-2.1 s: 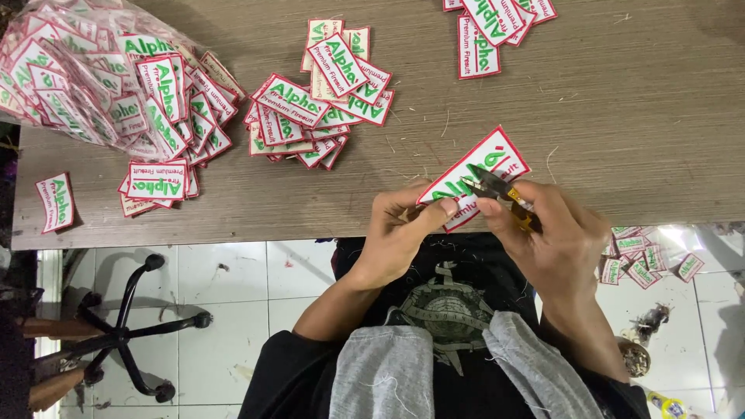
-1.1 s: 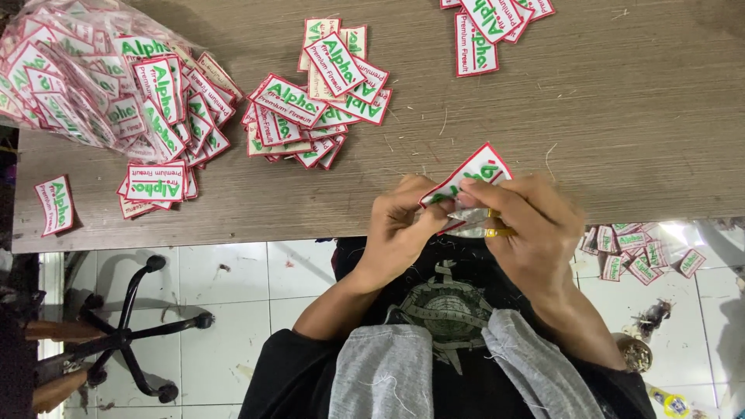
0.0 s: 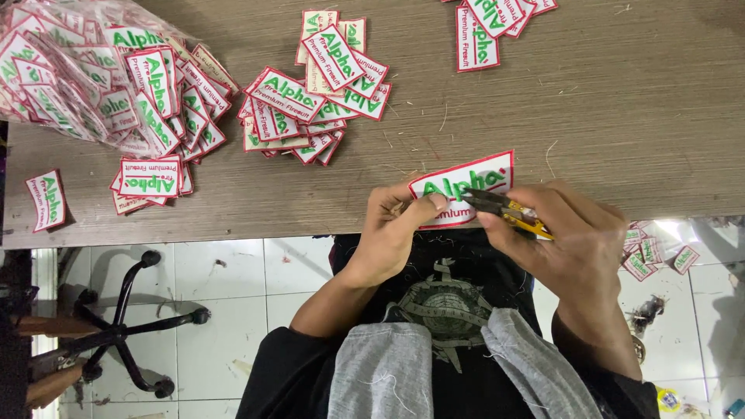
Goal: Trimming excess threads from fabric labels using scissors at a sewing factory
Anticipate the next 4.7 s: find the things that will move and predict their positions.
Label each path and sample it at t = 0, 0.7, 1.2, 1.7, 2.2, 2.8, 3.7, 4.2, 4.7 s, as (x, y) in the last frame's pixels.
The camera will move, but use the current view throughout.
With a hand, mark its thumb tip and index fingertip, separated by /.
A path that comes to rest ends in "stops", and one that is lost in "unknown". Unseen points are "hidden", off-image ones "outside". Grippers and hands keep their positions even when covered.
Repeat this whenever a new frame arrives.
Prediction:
yellow-handled thread snips: (505, 211) (523, 226) (579, 186) (567, 197) (571, 196) (603, 180) (524, 127) (563, 31) (498, 62)
white Alpha label with red border: (463, 191) (473, 193) (471, 190) (464, 189) (473, 185) (473, 181) (453, 141) outside outside
left hand: (444, 200)/(451, 201) (456, 200)/(456, 220) (448, 200)/(456, 198) (379, 186)/(429, 202) (448, 203)/(444, 222) (437, 194)/(449, 190) (396, 167)/(403, 163) (331, 120)/(339, 108) (346, 49)/(327, 21)
right hand: (482, 207)/(509, 198) (469, 218)/(500, 180) (545, 190)/(546, 173) (516, 180)/(520, 189) (523, 183)/(528, 194) (576, 173)/(545, 168) (492, 114)/(500, 129) (532, 17)/(531, 43) (471, 51)/(452, 81)

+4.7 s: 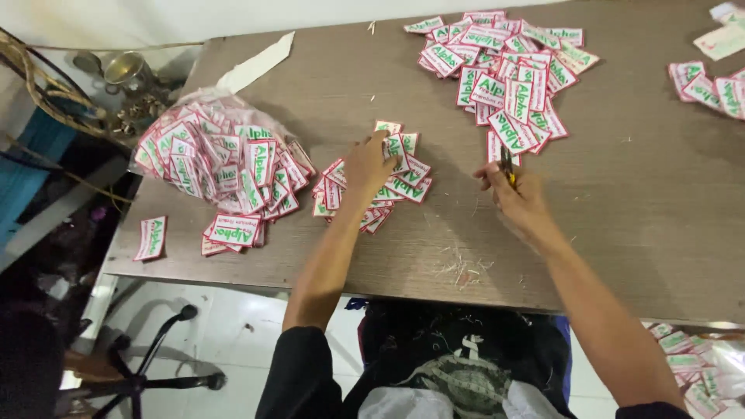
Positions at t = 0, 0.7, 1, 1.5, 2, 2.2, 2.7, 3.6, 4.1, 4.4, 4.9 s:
yellow-handled thread snips: (509, 170) (492, 191) (493, 186) (504, 176) (517, 184) (508, 185) (513, 186) (517, 199) (492, 183) (491, 186) (502, 193)
white Alpha label with red border: (395, 154) (436, 165) (438, 164) (463, 209) (459, 209) (452, 206) (455, 206) (456, 192) stops
cream reverse-side Alpha label: hidden (460, 173) (459, 212) (462, 228) stops
left hand: (398, 155)/(387, 137) (443, 167)/(440, 163) (435, 161)/(440, 156) (463, 198)/(447, 211) (458, 196)/(462, 198) (457, 192)/(454, 204) (458, 194)/(461, 198) (454, 192)/(458, 187) (453, 191)/(452, 184) (455, 191)/(460, 186) (467, 199)/(463, 188)
right hand: (488, 162)/(476, 181) (461, 187)/(471, 184) (467, 185)/(468, 181) (468, 176)/(466, 172) (525, 175)/(509, 177) (488, 189)/(503, 175) (494, 186)/(507, 182) (516, 180)/(504, 192) (478, 187)/(494, 174) (474, 186)/(496, 182) (487, 189)/(499, 192)

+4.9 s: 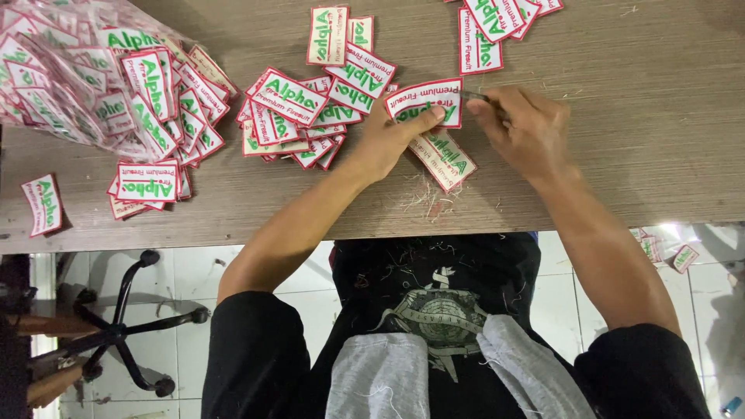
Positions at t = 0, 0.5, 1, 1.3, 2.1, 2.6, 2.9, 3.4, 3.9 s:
yellow-handled thread snips: (491, 105) (486, 112) (519, 131) (537, 144) (499, 197) (505, 195) (503, 194) (500, 206) (507, 201)
white Alpha label with red border: (425, 104) (424, 105) (459, 116) (473, 134) (471, 205) (472, 192) (477, 198) (472, 199) (471, 196)
left hand: (447, 118)/(440, 101) (444, 119)/(438, 103) (396, 72)/(404, 71) (439, 159)/(425, 133) (449, 185)/(454, 175) (447, 189)/(449, 176) (454, 195)/(457, 182) stops
right hand: (473, 101)/(487, 104) (464, 111)/(485, 114) (490, 117)/(496, 133) (500, 136)/(502, 155) (479, 195)/(504, 185) (483, 197)/(512, 187) (482, 197)/(513, 187) (482, 204)/(506, 195) (486, 206)/(517, 195)

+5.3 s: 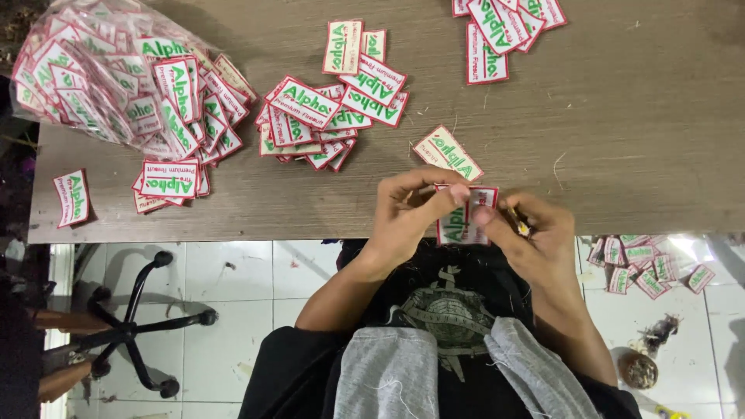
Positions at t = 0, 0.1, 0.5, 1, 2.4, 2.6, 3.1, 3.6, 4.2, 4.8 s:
yellow-handled thread snips: (518, 221) (511, 220) (508, 193) (516, 205) (531, 200) (583, 179) (524, 198) (514, 207) (515, 215) (517, 216)
white Alpha label with red border: (466, 215) (463, 222) (454, 211) (452, 228) (461, 220) (463, 207) (456, 202) (459, 207) (457, 211) (456, 203)
left hand: (466, 193)/(466, 181) (424, 169)/(438, 159) (445, 192)/(450, 185) (454, 202)/(461, 200) (465, 219)/(470, 210) (456, 205)/(452, 221) (455, 209)/(459, 189) (460, 212)/(465, 197) (456, 213)/(459, 187) (454, 207)/(455, 181)
right hand: (475, 211)/(488, 224) (472, 211)/(490, 224) (523, 190)/(496, 190) (498, 205)/(508, 218) (492, 180)/(495, 198) (553, 171)/(538, 140) (500, 209)/(529, 185) (488, 211)/(522, 200) (493, 216)/(528, 213) (492, 222)/(519, 213)

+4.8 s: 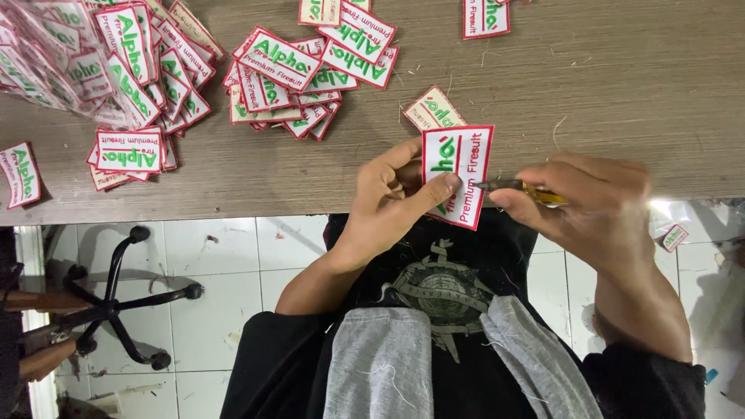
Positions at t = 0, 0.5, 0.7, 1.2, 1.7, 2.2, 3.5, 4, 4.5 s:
yellow-handled thread snips: (521, 189) (549, 171) (576, 158) (575, 149) (543, 159) (509, 181) (536, 179) (549, 184) (552, 190)
white Alpha label with red border: (456, 176) (470, 172) (491, 158) (487, 156) (461, 169) (459, 194) (454, 203) (473, 193) (501, 124)
left hand: (455, 181)/(456, 150) (480, 202)/(476, 171) (477, 249)/(480, 232) (452, 179)/(447, 126) (442, 170)/(445, 149) (449, 177)/(463, 175) (450, 181)/(462, 184) (460, 193)/(462, 174) (447, 203)/(450, 150)
right hand: (494, 196)/(524, 185) (499, 158)/(510, 175) (522, 141)/(527, 158) (517, 136)/(520, 150) (557, 170)/(533, 156) (483, 186)/(515, 182) (516, 181)/(540, 190) (498, 189)/(507, 161) (500, 174)/(512, 164)

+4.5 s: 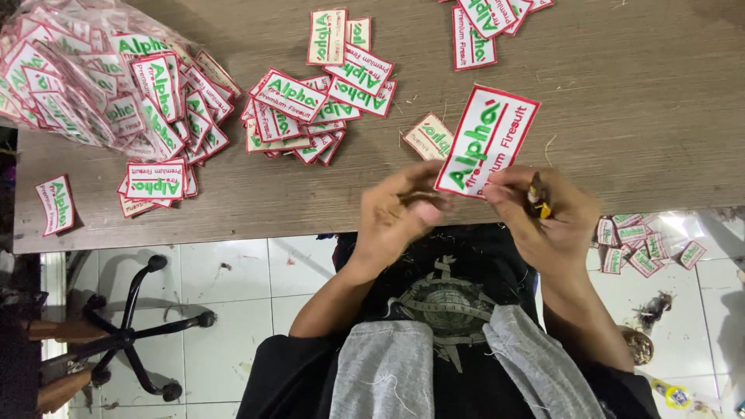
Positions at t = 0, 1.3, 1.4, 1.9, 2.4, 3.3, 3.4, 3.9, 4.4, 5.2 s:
yellow-handled thread snips: (539, 200) (503, 206) (502, 207) (496, 208) (546, 193) (573, 181) (573, 181) (498, 193) (496, 198) (503, 196)
white Alpha label with red border: (487, 143) (476, 233) (475, 233) (473, 233) (476, 231) (483, 186) (482, 184) (458, 189) (456, 194) (459, 196)
left hand: (441, 214)/(443, 167) (451, 205)/(456, 204) (450, 207)/(456, 204) (451, 210)/(455, 207) (449, 204)/(453, 211) (360, 155)/(317, 107) (393, 173)/(414, 139) (442, 191)/(445, 198) stops
right hand: (491, 188)/(501, 178) (479, 207)/(506, 221) (478, 207)/(507, 224) (475, 207)/(499, 220) (513, 220)/(512, 192) (523, 172)/(530, 185) (523, 172)/(528, 184) (482, 197)/(507, 180) (474, 199)/(500, 186) (483, 197)/(515, 193)

